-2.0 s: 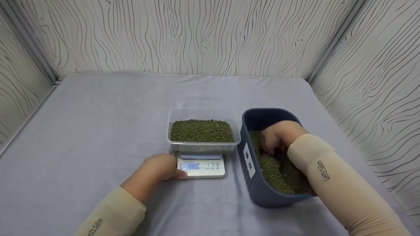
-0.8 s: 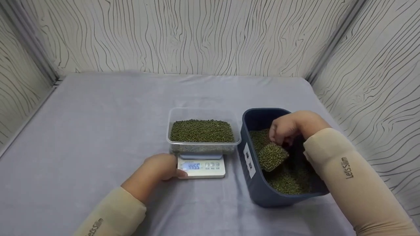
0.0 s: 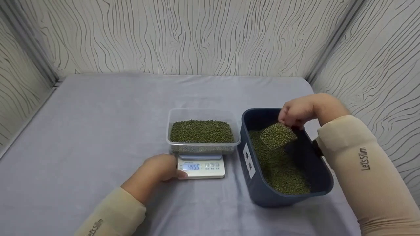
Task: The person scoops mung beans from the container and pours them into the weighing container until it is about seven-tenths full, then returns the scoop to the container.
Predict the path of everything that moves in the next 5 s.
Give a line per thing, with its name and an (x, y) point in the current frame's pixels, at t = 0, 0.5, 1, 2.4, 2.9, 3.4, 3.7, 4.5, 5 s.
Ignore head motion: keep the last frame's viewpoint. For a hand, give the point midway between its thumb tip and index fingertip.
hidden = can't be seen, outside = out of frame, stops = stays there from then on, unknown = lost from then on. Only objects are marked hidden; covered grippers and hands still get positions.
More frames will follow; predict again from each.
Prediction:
black plastic scoop: (280, 134) (287, 127) (287, 126) (243, 112) (225, 114) (211, 111) (209, 112) (226, 112) (254, 114)
right hand: (299, 128) (307, 129) (306, 126) (262, 114) (246, 108) (228, 109) (225, 110) (245, 109) (274, 110)

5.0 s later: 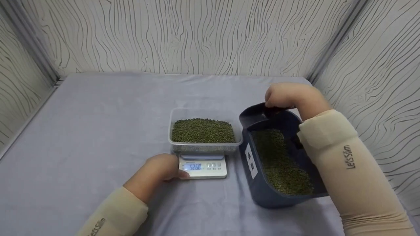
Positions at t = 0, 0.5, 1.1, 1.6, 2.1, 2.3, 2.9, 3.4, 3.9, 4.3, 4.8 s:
black plastic scoop: (257, 115) (281, 132) (275, 139) (277, 151) (274, 154) (270, 157) (268, 159) (271, 154) (273, 149) (278, 138) (286, 128)
right hand: (277, 110) (288, 121) (278, 132) (277, 144) (275, 149) (275, 150) (279, 151) (285, 145) (290, 141) (296, 133) (307, 128)

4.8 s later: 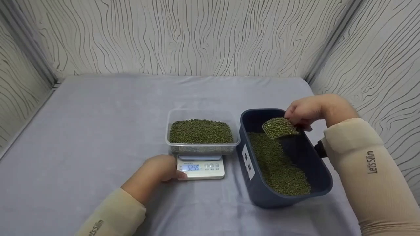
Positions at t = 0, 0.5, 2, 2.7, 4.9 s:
black plastic scoop: (283, 128) (284, 124) (247, 111) (246, 111) (274, 152)
right hand: (304, 128) (303, 127) (268, 112) (268, 105) (281, 139)

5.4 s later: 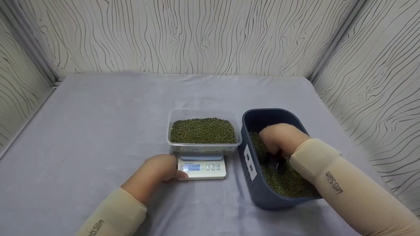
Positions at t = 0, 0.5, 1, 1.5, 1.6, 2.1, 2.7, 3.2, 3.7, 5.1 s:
black plastic scoop: (276, 161) (276, 165) (276, 168) (273, 173) (273, 173) (274, 170) (276, 159) (280, 142) (285, 133) (253, 118)

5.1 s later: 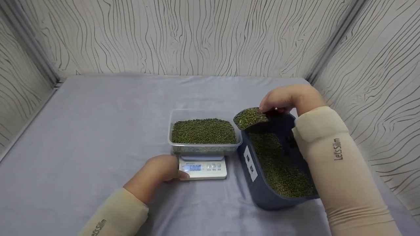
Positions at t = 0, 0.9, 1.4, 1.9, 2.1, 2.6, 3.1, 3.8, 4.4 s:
black plastic scoop: (253, 118) (219, 112) (209, 112) (233, 109) (248, 110) (274, 131) (277, 149) (276, 158) (275, 163)
right hand: (268, 117) (235, 109) (220, 107) (250, 103) (269, 105) (287, 120) (280, 138) (275, 156) (278, 158)

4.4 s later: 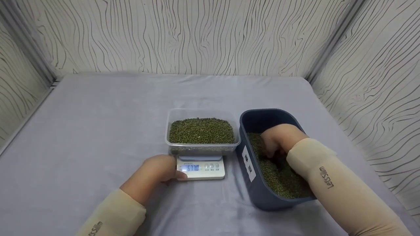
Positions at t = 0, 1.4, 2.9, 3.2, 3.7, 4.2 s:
black plastic scoop: (274, 163) (271, 170) (276, 140) (279, 133) (283, 124) (283, 124)
right hand: (277, 158) (271, 166) (287, 133) (292, 127) (299, 124) (299, 125)

